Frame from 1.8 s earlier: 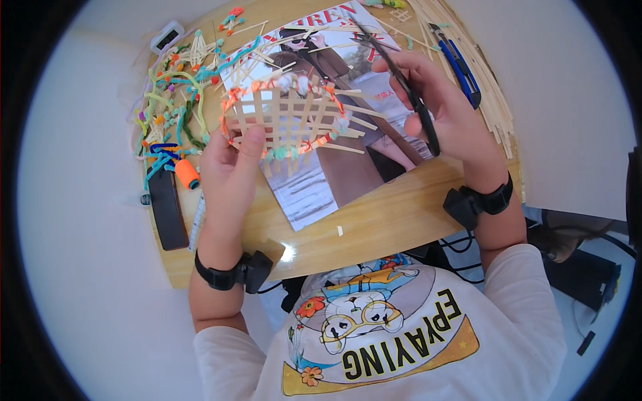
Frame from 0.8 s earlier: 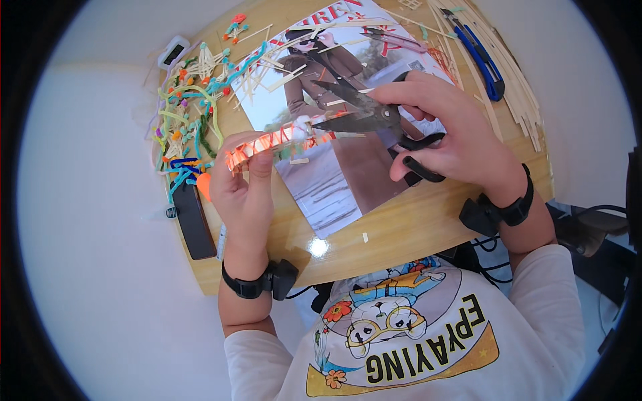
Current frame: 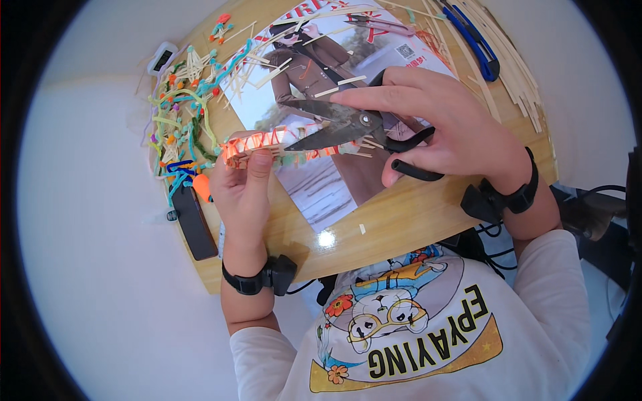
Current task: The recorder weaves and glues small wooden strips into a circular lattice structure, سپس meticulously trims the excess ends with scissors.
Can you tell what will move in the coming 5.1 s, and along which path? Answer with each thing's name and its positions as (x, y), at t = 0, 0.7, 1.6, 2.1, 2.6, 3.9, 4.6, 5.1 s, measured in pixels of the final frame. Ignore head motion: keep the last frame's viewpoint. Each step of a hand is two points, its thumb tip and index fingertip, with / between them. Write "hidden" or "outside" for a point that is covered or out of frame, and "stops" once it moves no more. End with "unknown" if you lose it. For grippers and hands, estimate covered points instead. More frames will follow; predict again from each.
round woven wooden lattice: (284, 144) (295, 147) (294, 139) (264, 117) (247, 110) (261, 118) (286, 125) (289, 128)
black scissors: (366, 120) (367, 119) (408, 113) (397, 50) (388, 82) (391, 78) (362, 116) (355, 104)
left hand: (262, 148)/(265, 138) (272, 155)/(271, 135) (269, 148)/(268, 129) (238, 135)/(244, 113) (241, 134)/(243, 110) (255, 142)/(255, 122) (291, 152)/(269, 127) (289, 155)/(279, 127)
right hand: (384, 182)/(343, 96) (391, 184)/(348, 101) (395, 174)/(365, 95) (412, 129)/(381, 66) (388, 152)/(362, 94) (367, 123)/(358, 85) (349, 155)/(334, 121) (358, 143)/(332, 125)

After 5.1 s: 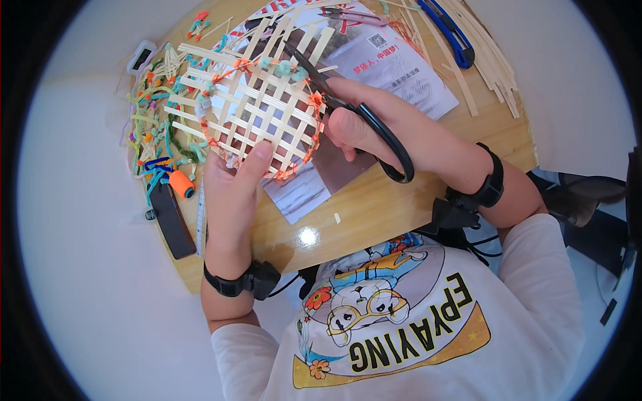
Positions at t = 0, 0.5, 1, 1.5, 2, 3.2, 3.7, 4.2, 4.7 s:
round woven wooden lattice: (262, 117) (262, 117) (256, 116) (253, 117) (258, 118) (246, 114) (268, 116) (276, 117) (269, 105)
black scissors: (324, 88) (321, 82) (316, 88) (316, 86) (317, 88) (320, 76) (379, 29) (359, 48) (376, 28)
left hand: (261, 144)/(252, 118) (267, 146)/(257, 121) (257, 142)/(245, 119) (254, 143)/(245, 117) (257, 145)/(246, 116) (246, 139)/(238, 112) (241, 123)/(239, 104) (251, 118)/(258, 106) (251, 120)/(254, 108)
right hand: (326, 123)/(303, 112) (320, 119)/(307, 119) (315, 145)/(310, 122) (333, 155)/(323, 119) (330, 151)/(323, 119) (329, 151)/(321, 106) (345, 66)/(342, 45) (338, 95)/(330, 64) (353, 62)/(342, 41)

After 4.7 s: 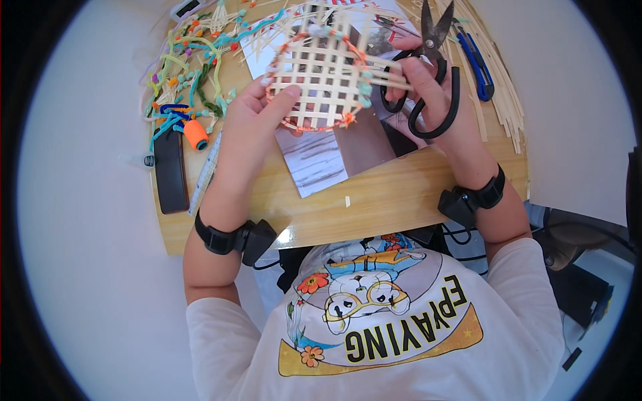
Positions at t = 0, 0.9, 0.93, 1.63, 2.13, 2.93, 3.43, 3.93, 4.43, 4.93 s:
round woven wooden lattice: (318, 80) (311, 80) (311, 80) (309, 83) (305, 82) (304, 84) (303, 86) (314, 92) (321, 97) (321, 97)
black scissors: (430, 46) (385, 78) (385, 78) (380, 77) (376, 76) (375, 74) (377, 75) (381, 77) stops
left hand: (296, 89)/(298, 81) (297, 99)/(283, 75) (297, 99)/(284, 75) (293, 101)/(280, 75) (288, 98)/(277, 72) (287, 99)/(279, 74) (285, 98)/(285, 75) (294, 105)/(288, 78) (304, 111)/(297, 83) (304, 112)/(298, 83)
right hand: (406, 66)/(398, 47) (384, 129)/(361, 93) (384, 128)/(361, 92) (363, 123)/(363, 99) (369, 133)/(366, 107) (364, 132)/(372, 114) (372, 135)/(371, 110) (385, 121)/(362, 90) (375, 116)/(365, 80) (367, 123)/(367, 100)

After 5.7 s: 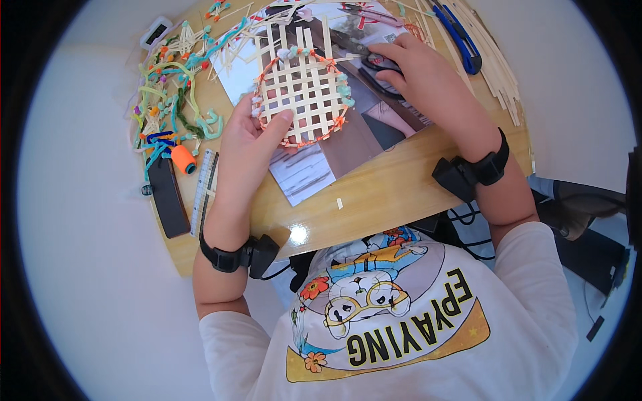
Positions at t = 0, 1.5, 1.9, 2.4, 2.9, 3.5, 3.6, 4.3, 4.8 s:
round woven wooden lattice: (302, 99) (313, 91) (298, 81) (294, 74) (264, 73) (223, 72) (221, 73) (249, 80) (256, 80)
black scissors: (367, 54) hidden (361, 47) (361, 47) (357, 51) (372, 31) (368, 36) (327, 84) (330, 82)
left hand: (288, 110)/(280, 89) (279, 101)/(265, 76) (277, 97)/(279, 89) (273, 95)/(284, 87) (252, 89)/(266, 84) (223, 97)/(224, 81) (223, 98)/(223, 80) (254, 107)/(241, 82) (261, 109)/(245, 82)
right hand: (383, 72)/(377, 40) (351, 75)/(351, 52) (354, 65)/(347, 44) (354, 64)/(347, 64) (380, 56)/(378, 28) (372, 73)/(363, 44) (368, 80)/(358, 50) (323, 138)/(322, 97) (323, 142)/(322, 99)

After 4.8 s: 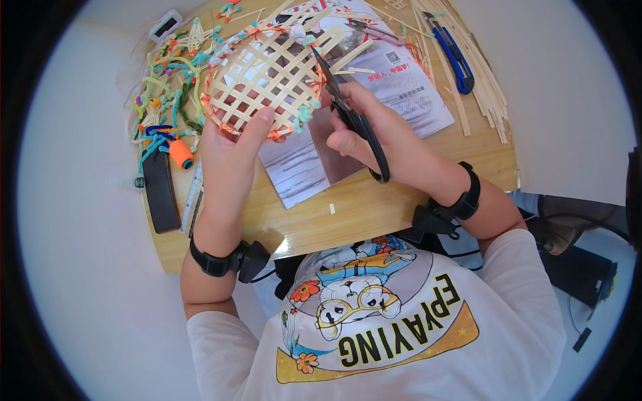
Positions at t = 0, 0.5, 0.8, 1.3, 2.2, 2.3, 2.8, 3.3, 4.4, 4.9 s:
round woven wooden lattice: (264, 82) (264, 82) (263, 83) (262, 83) (259, 83) (259, 82) (262, 84) (265, 86) (261, 85) (302, 103)
black scissors: (335, 90) (337, 86) (334, 82) (334, 89) (333, 88) (333, 87) (331, 86) (335, 87) (352, 74) (409, 37)
left hand: (266, 110)/(253, 83) (267, 105)/(256, 83) (266, 105)/(255, 82) (262, 108)/(249, 83) (258, 106)/(253, 82) (258, 106)/(255, 81) (260, 107)/(255, 81) (267, 110)/(262, 85) (260, 111)/(257, 85) (295, 126)/(286, 100)
right hand: (323, 146)/(324, 106) (326, 138)/(327, 105) (326, 136)/(325, 103) (325, 139)/(326, 107) (324, 156)/(332, 116) (324, 156)/(332, 115) (331, 150)/(330, 117) (330, 148)/(332, 116) (336, 127)/(337, 91) (370, 76)/(374, 45)

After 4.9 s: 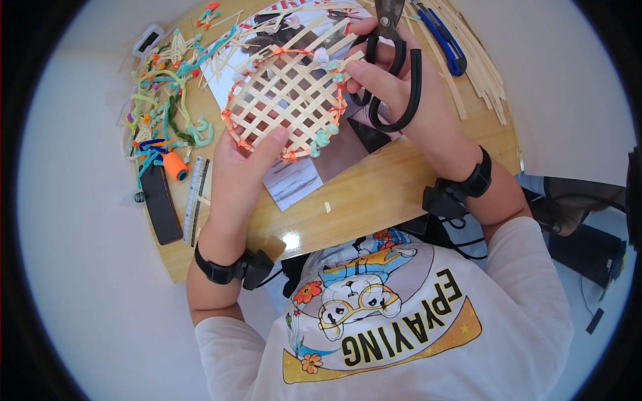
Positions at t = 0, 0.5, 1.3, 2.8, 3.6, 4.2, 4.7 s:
round woven wooden lattice: (284, 104) (294, 120) (240, 102) (257, 109) (252, 110) (261, 111) (262, 113)
black scissors: (386, 22) (374, 32) (330, 77) (321, 82) (317, 84) (324, 83) (323, 88)
left hand: (279, 128)/(270, 102) (273, 122)/(265, 108) (211, 106)/(209, 87) (232, 110)/(228, 95) (227, 111)/(223, 89) (235, 111)/(231, 95) (238, 110)/(235, 92)
right hand: (349, 68)/(352, 35) (339, 85)/(341, 44) (344, 138)/(314, 90) (332, 131)/(316, 97) (316, 147)/(327, 115) (329, 144)/(317, 96) (326, 141)/(317, 96)

